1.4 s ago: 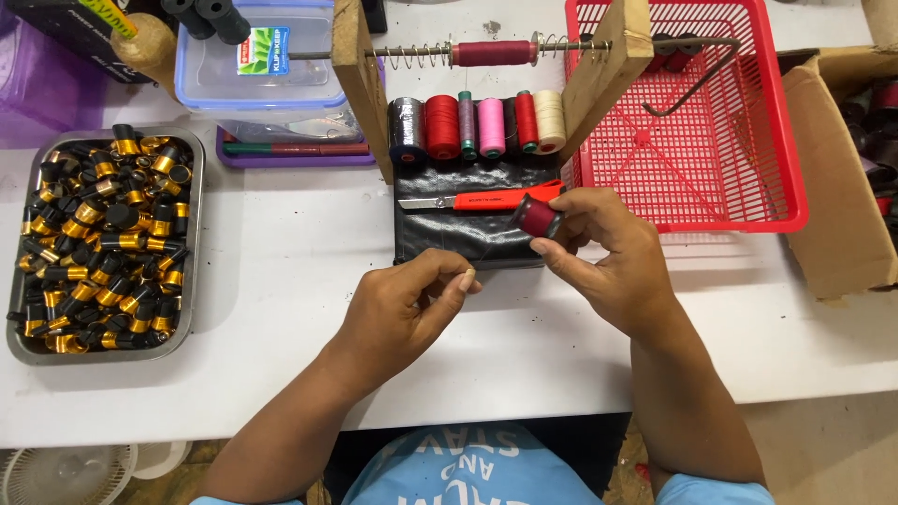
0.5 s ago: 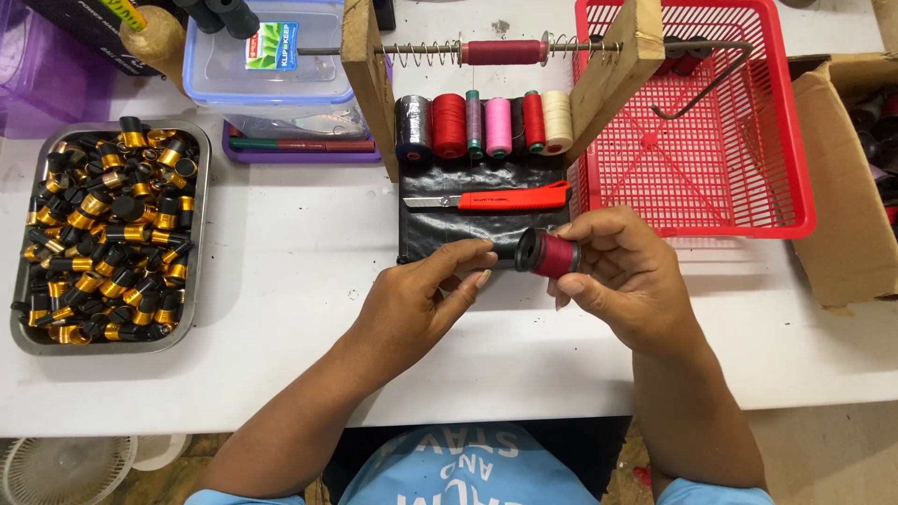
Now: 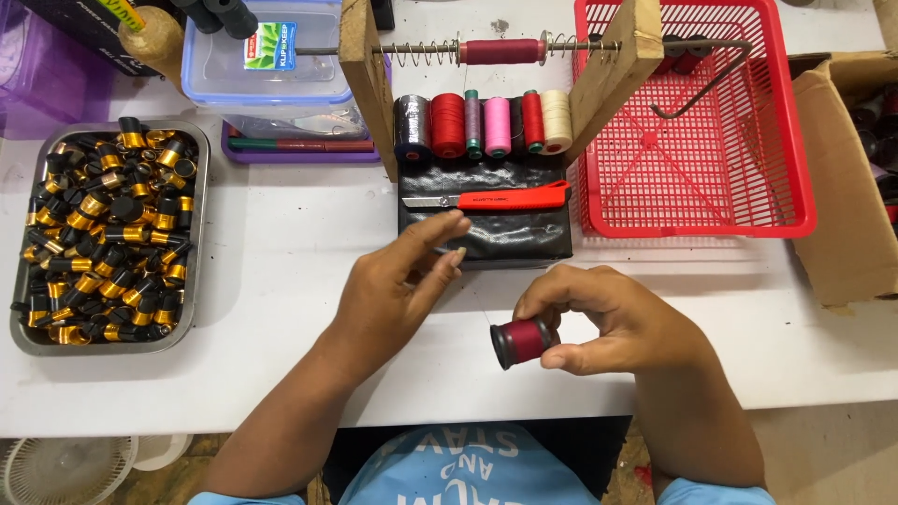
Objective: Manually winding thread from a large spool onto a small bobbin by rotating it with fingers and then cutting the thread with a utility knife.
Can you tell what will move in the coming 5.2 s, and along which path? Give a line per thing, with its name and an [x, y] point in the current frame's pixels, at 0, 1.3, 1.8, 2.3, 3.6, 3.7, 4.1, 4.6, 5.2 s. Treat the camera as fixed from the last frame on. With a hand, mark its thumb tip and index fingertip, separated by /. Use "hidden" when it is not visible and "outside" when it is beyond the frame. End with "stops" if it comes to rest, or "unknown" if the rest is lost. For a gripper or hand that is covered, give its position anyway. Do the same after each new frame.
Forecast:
small black bobbin with maroon thread: [521, 342] [531, 219] [537, 214] [537, 216] [536, 224] stops
left hand: [457, 255]/[465, 212] [461, 265]/[465, 258] [475, 271]/[478, 265] [474, 271]/[479, 259] [473, 267]/[480, 252] [473, 270]/[480, 254] [473, 269]/[480, 253] [477, 271]/[483, 255] [478, 271]/[486, 257]
right hand: [542, 358]/[523, 312] [536, 246]/[547, 211] [544, 238]/[553, 203] [542, 244]/[553, 202] [541, 249]/[546, 201] [542, 249]/[547, 199] [544, 251]/[558, 182] [543, 253]/[550, 205] [551, 251]/[553, 216]

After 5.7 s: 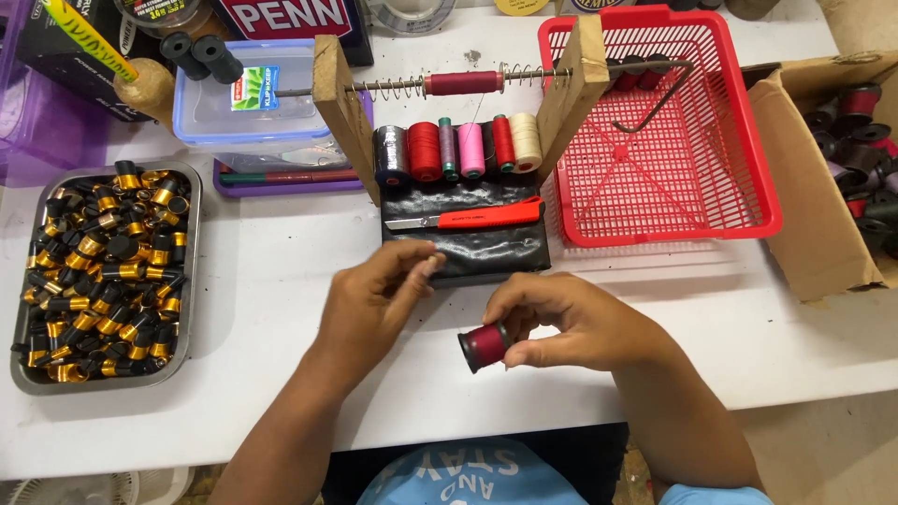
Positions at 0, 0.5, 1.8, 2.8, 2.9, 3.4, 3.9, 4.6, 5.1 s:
small black bobbin with maroon thread: [484, 346] [473, 315] [504, 240] [500, 262] [498, 268] [467, 331] [493, 255] [506, 238] [510, 258]
left hand: [429, 261]/[438, 247] [412, 258]/[420, 244] [450, 286]/[453, 281] [452, 285]/[460, 267] [452, 286]/[460, 265] [415, 264]/[423, 238] [432, 288]/[438, 294] [447, 292]/[449, 293] [453, 294]/[458, 284]
right hand: [505, 358]/[485, 319] [484, 332]/[479, 296] [508, 263]/[517, 221] [514, 287]/[515, 246] [512, 290]/[511, 251] [482, 347]/[470, 311] [498, 275]/[503, 238] [507, 261]/[520, 225] [522, 284]/[527, 243]

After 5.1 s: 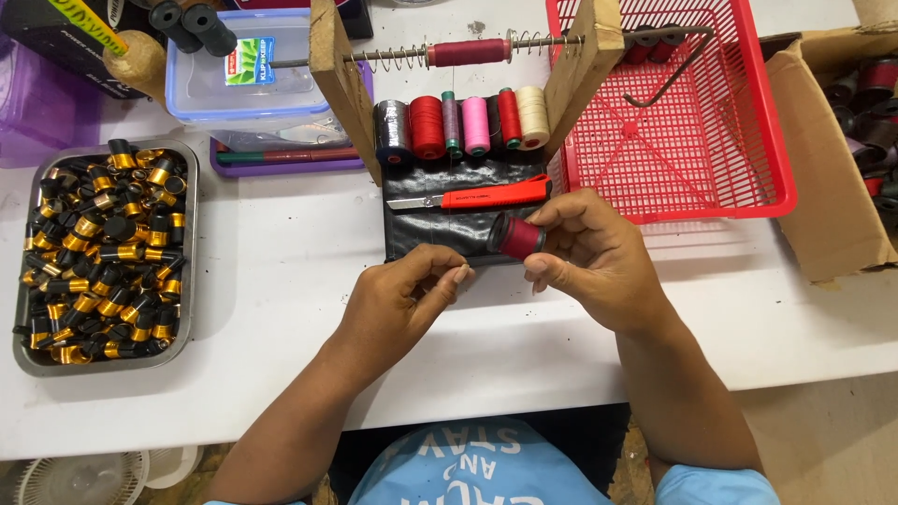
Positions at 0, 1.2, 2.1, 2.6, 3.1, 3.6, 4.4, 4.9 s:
small black bobbin with maroon thread: [518, 237] [514, 218] [516, 232] [514, 259] [480, 291] [500, 231] [511, 224] [517, 231]
left hand: [458, 274]/[463, 265] [444, 265]/[450, 268] [456, 269]/[459, 262] [450, 263]/[463, 246] [426, 254]/[432, 259] [446, 270]/[450, 276] [456, 270]/[460, 268] [460, 269]/[464, 253]
right hand: [530, 263]/[535, 221] [517, 241]/[530, 206] [524, 259]/[534, 217] [530, 287]/[531, 240] [495, 316]/[486, 276] [508, 256]/[513, 218] [516, 248]/[529, 211] [527, 259]/[539, 221]

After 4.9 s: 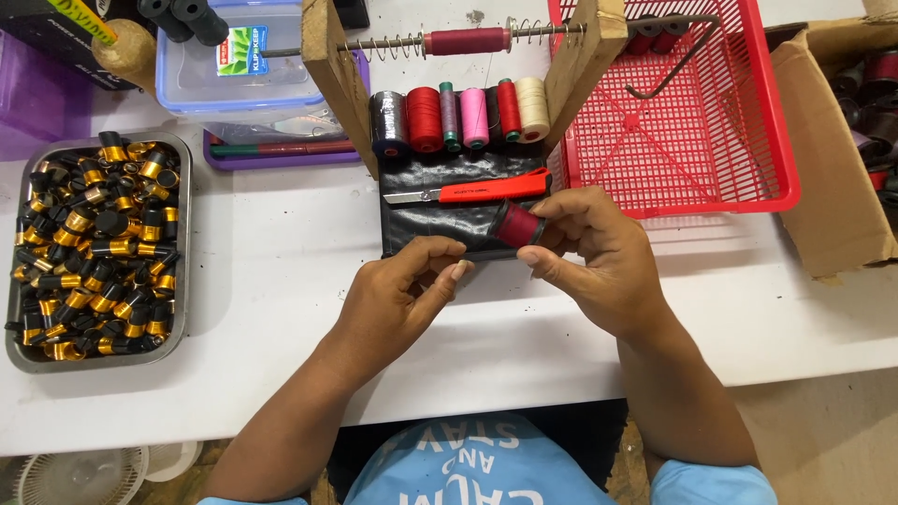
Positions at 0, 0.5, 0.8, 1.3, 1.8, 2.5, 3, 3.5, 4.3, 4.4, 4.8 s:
small black bobbin with maroon thread: [518, 226] [509, 318] [487, 267] [505, 221] [513, 221] [510, 282] [490, 255] [504, 221] [513, 209] [516, 210] [517, 223]
left hand: [460, 264]/[464, 248] [449, 257]/[459, 233] [429, 251]/[435, 242] [448, 264]/[453, 267] [458, 266]/[464, 259] [452, 260]/[464, 237] [431, 253]/[439, 254] [447, 269]/[454, 266] [459, 270]/[466, 256] [460, 270]/[467, 253] [466, 280]/[471, 243]
right hand: [528, 254]/[540, 216] [537, 333]/[519, 285] [496, 289]/[489, 251] [508, 245]/[520, 207] [518, 246]/[534, 206] [534, 304]/[527, 256] [502, 280]/[496, 240] [511, 244]/[519, 210] [527, 232]/[532, 199] [522, 237]/[530, 197] [521, 250]/[527, 205]

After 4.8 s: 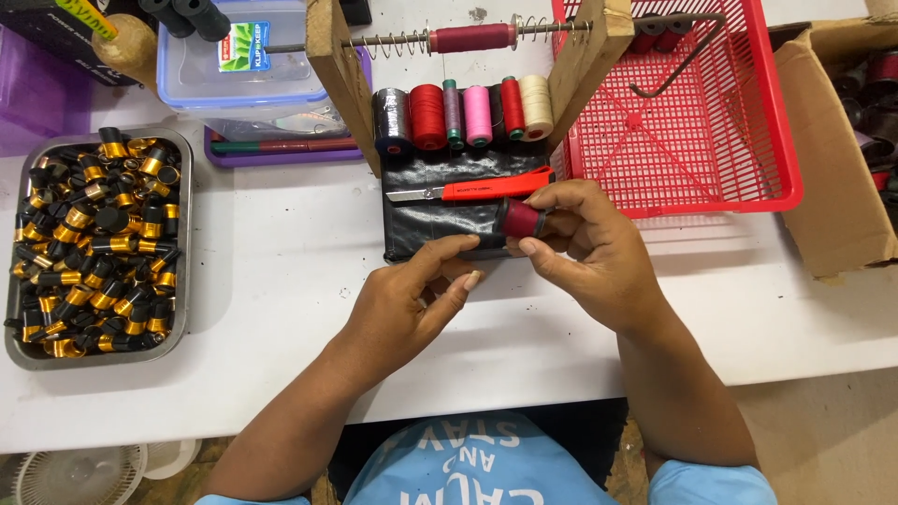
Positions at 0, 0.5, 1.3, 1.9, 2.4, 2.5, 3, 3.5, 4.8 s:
small black bobbin with maroon thread: [521, 220] [511, 231] [522, 250] [522, 251] [520, 247] [522, 249] [518, 249] [514, 245] [521, 213]
left hand: [469, 277]/[475, 240] [481, 291]/[488, 234] [496, 320]/[503, 251] [496, 319]/[503, 250] [494, 317]/[501, 245] [497, 318]/[504, 249] [492, 316]/[500, 247] [489, 310]/[496, 245] [476, 280]/[485, 272]
right hand: [525, 247]/[532, 203] [508, 255]/[504, 208] [516, 265]/[506, 235] [522, 265]/[507, 245] [515, 257]/[509, 224] [516, 260]/[508, 226] [535, 250]/[504, 229] [507, 264]/[503, 224] [539, 229]/[539, 194]

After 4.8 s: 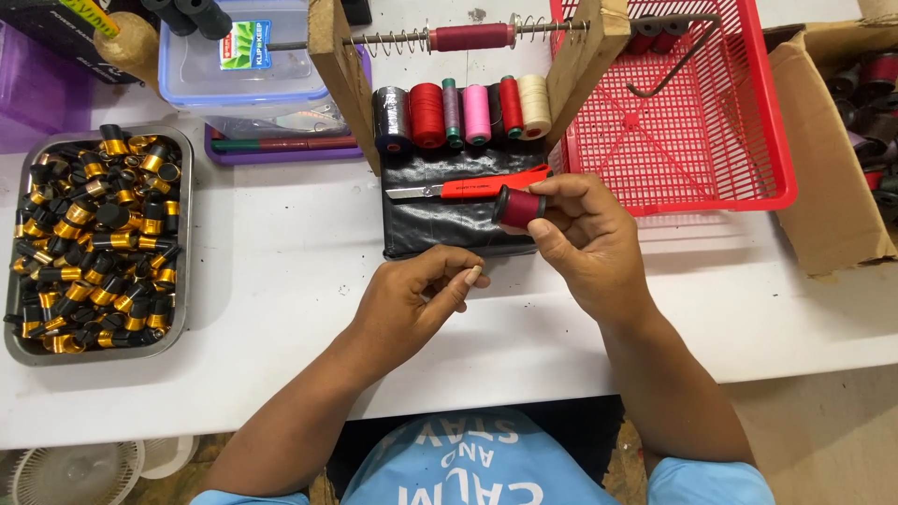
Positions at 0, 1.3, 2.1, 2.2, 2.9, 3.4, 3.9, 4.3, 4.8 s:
small black bobbin with maroon thread: [519, 209] [508, 209] [520, 219] [521, 222] [483, 302] [514, 212] [526, 206] [526, 224] [496, 321]
left hand: [474, 274]/[484, 267] [442, 261]/[449, 264] [463, 266]/[472, 248] [466, 266]/[475, 238] [421, 237]/[425, 199] [443, 259]/[450, 260] [455, 267]/[463, 254] [457, 267]/[468, 235] [439, 249]/[443, 211]
right hand: [537, 224]/[537, 190] [515, 234]/[522, 198] [534, 241]/[539, 203] [536, 244]/[538, 206] [499, 320]/[487, 287] [520, 236]/[525, 200] [539, 233]/[548, 195] [545, 246]/[549, 206] [520, 333]/[500, 298]

